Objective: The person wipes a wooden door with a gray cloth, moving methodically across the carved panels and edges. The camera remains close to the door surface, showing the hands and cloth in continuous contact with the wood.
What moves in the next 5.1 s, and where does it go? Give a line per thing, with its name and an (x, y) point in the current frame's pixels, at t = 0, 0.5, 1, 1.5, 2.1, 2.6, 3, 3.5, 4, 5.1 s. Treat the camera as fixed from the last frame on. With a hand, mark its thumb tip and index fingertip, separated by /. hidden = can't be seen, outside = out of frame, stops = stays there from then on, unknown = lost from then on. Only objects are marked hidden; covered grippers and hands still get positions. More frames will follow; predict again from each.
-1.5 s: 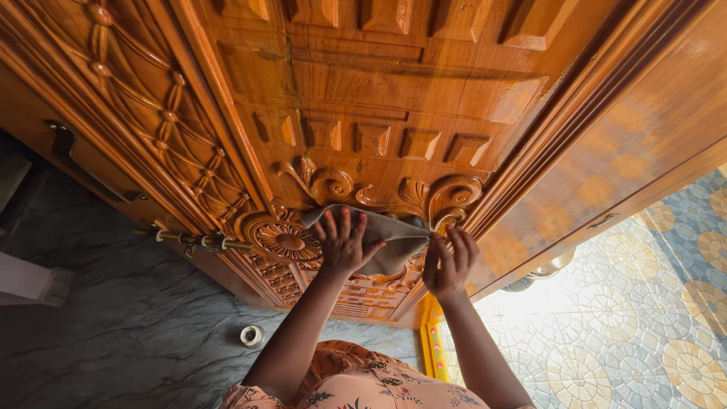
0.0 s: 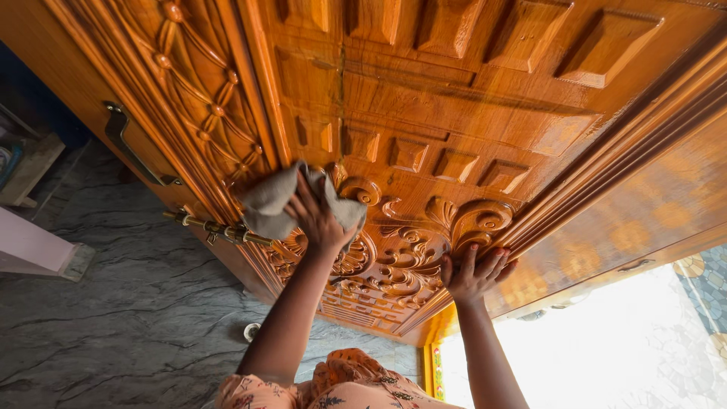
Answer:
gray cloth: (298, 204) (309, 250) (335, 209) (386, 212) (392, 250) (511, 214) (498, 247) (512, 237) (509, 231) (522, 239)
left hand: (366, 213)/(320, 176) (355, 259)/(338, 232) (381, 216)/(387, 196) (445, 237)/(448, 208) (431, 269)/(443, 250) (572, 250)/(609, 221) (535, 262)/(563, 245) (544, 256)/(582, 244) (561, 255)/(591, 247) (569, 260)/(593, 245)
right hand: (445, 260)/(475, 243) (445, 257)/(474, 242) (443, 261)/(472, 245) (454, 265)/(478, 250) (562, 253)/(595, 236) (558, 255)/(590, 240) (558, 258)/(586, 241) (560, 259)/(586, 242) (552, 254)/(585, 244) (548, 252)/(587, 246)

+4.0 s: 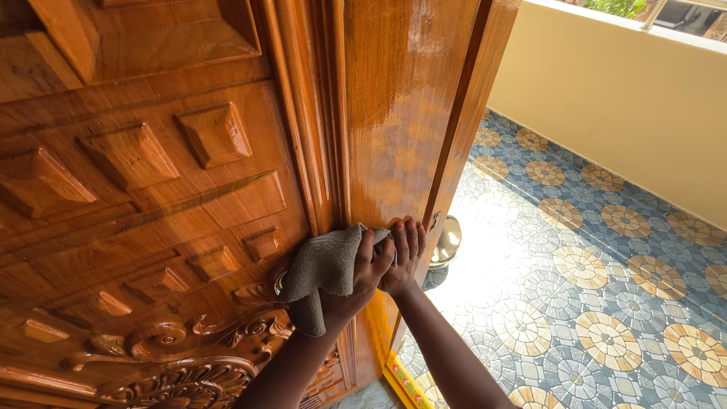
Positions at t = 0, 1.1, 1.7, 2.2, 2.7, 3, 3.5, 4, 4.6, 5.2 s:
gray cloth: (323, 269) (337, 267) (338, 266) (306, 304) (306, 315) (290, 266) (311, 304) (297, 330) (228, 313) (289, 348)
left hand: (374, 256)/(386, 237) (382, 256)/(388, 233) (384, 251)/(381, 231) (357, 294)/(351, 269) (302, 289)/(330, 277) (359, 244)/(345, 214) (355, 288)/(352, 262) (283, 306)/(316, 289) (310, 288)/(279, 265) (290, 333)/(310, 314)

